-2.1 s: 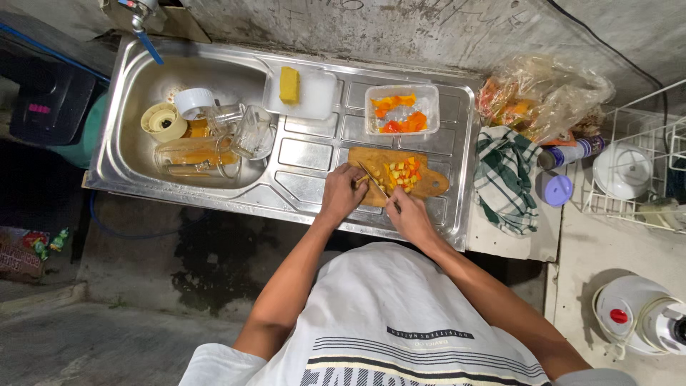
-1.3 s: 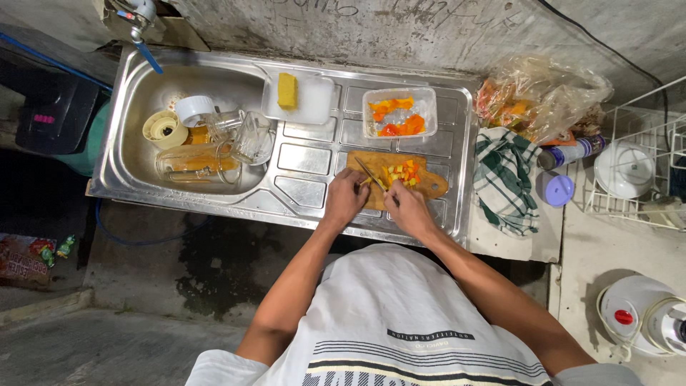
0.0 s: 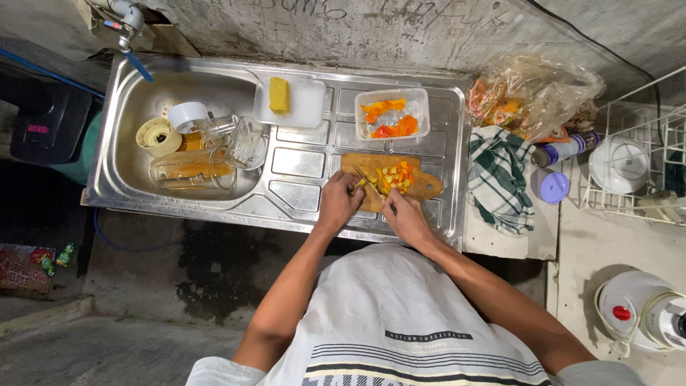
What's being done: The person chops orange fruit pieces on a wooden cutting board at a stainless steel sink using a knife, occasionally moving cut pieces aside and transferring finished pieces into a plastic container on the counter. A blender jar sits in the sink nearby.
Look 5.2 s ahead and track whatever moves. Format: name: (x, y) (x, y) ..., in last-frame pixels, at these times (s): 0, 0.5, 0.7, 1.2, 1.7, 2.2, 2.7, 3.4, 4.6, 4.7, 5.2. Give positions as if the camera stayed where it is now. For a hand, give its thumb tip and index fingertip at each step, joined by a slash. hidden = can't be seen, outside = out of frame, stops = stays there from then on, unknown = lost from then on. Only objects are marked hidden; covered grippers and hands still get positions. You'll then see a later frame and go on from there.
small kitchen knife: (375, 189) (365, 178) (366, 179) (375, 190) (365, 178) (375, 191) (365, 179) (370, 185) (366, 184) (366, 183) (374, 193)
right hand: (384, 203)/(390, 206) (372, 191)/(378, 192) (373, 190)/(379, 191) (385, 207)/(391, 208) (374, 192)/(380, 192) (382, 205)/(388, 206) (371, 191)/(377, 191) (378, 200)/(383, 198) (372, 196)/(380, 196) (373, 195)/(379, 197) (383, 207)/(388, 210)

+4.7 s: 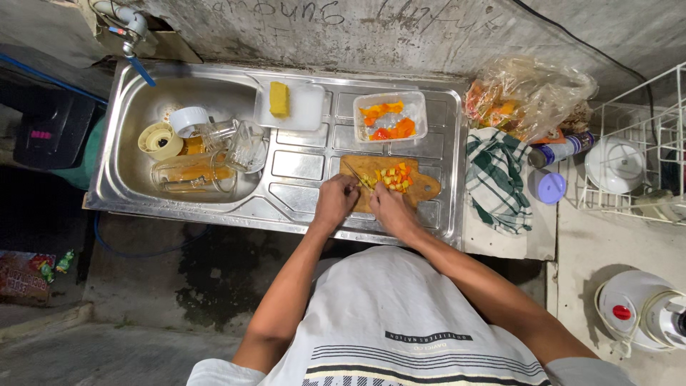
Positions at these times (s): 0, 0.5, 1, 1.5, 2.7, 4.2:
small kitchen knife: (366, 184) (374, 194) (365, 186) (372, 192) (370, 193) (389, 197)
left hand: (356, 190)/(355, 182) (357, 189)/(358, 181) (355, 190)/(356, 184) (356, 188)/(357, 183) (354, 190)/(354, 185) (363, 204)/(367, 181)
right hand: (372, 196)/(379, 198) (382, 208)/(388, 211) (372, 199)/(377, 198) (380, 206)/(385, 208) (377, 207)/(384, 210) (394, 205)/(400, 202)

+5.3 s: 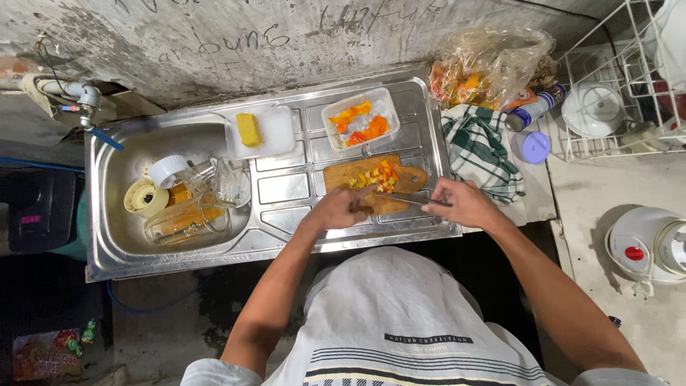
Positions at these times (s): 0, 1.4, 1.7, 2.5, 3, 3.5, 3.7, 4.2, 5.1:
small kitchen knife: (413, 200) (386, 174) (410, 164) (405, 167) (371, 192) (363, 202) (364, 202) (353, 192) (353, 194)
red-orange fruit piece: (356, 138) (356, 138) (356, 138) (351, 150) (347, 194) stops
left hand: (366, 218)/(377, 183) (352, 135)/(357, 122) (362, 133)/(367, 126) (351, 144)/(351, 139) (340, 196)/(335, 188) (341, 196)/(340, 188) stops
right hand: (428, 211)/(441, 203) (399, 192)/(404, 196) (418, 176)/(421, 180) (411, 175)/(416, 178) (382, 204)/(389, 204) (372, 213)/(378, 213) (371, 215)/(378, 215) (361, 203)/(368, 204) (360, 204)/(369, 205)

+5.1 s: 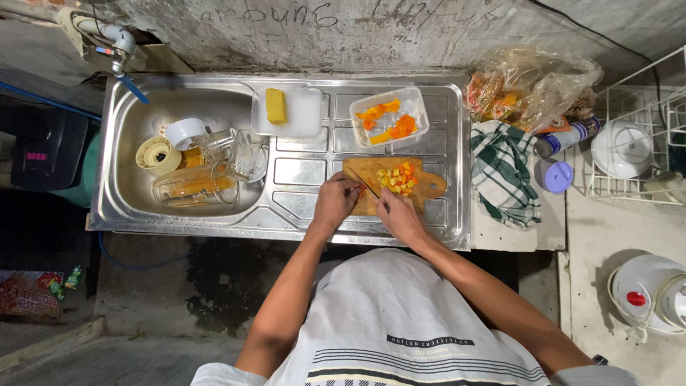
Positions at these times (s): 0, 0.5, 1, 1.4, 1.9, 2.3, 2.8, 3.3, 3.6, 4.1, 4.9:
right hand: (377, 201)/(384, 204) (385, 210)/(391, 212) (376, 203)/(382, 206) (379, 200)/(387, 205) (383, 213)/(389, 217) (372, 199)/(379, 200) (380, 205)/(387, 210) (383, 209)/(388, 207) (380, 199)/(383, 199) (387, 213)/(394, 215) (387, 203)/(393, 207)

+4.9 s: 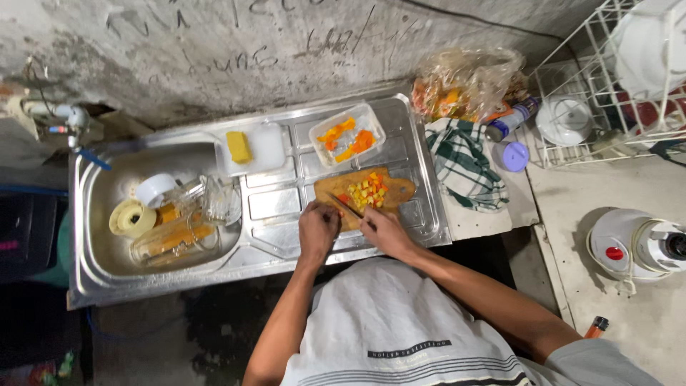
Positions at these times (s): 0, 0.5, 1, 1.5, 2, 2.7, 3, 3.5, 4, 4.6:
small kitchen knife: (353, 211) (352, 221) (345, 218) (356, 222) (356, 216) (376, 213) (376, 211) (374, 200) (375, 208) (369, 210)
red-orange fruit piece: hidden hidden hidden hidden hidden (354, 195) (356, 193) (363, 192) (364, 191) (369, 193)
left hand: (336, 212)/(333, 210) (336, 221)/(334, 213) (337, 222)/(332, 216) (335, 221)/(332, 217) (335, 226)/(330, 220) (353, 198)/(350, 189) (356, 196)/(357, 188) (358, 195)/(359, 189) (357, 194)/(360, 189) (351, 206)/(346, 191)
right hand: (361, 222)/(368, 224) (361, 232)/(368, 230) (354, 228)/(362, 228) (366, 234)/(376, 234) (365, 227)/(372, 231) (380, 225)/(387, 232) (378, 227)/(384, 233) (377, 212)/(383, 218) (379, 221)/(386, 225) (374, 223)/(381, 226)

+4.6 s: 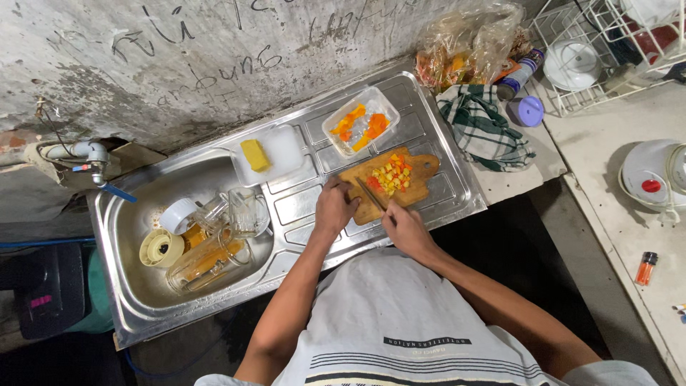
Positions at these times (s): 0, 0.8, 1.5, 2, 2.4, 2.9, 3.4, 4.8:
small kitchen knife: (376, 202) (384, 191) (423, 170) (425, 165) (376, 195) (371, 212) (353, 207) (352, 204)
orange fruit piece: (345, 135) (345, 135) (345, 146) (345, 154) (345, 198) (347, 205) stops
left hand: (358, 200)/(351, 187) (355, 193)/(347, 181) (380, 122)/(378, 117) (353, 150)/(348, 148) (348, 198)/(341, 193) (343, 207)/(340, 201) stops
right hand: (383, 214)/(390, 215) (391, 206)/(402, 213) (430, 179)/(440, 187) (422, 172)/(432, 177) (387, 204)/(397, 206) (380, 221)/(388, 220) (363, 217)/(370, 218) (361, 213)/(368, 213)

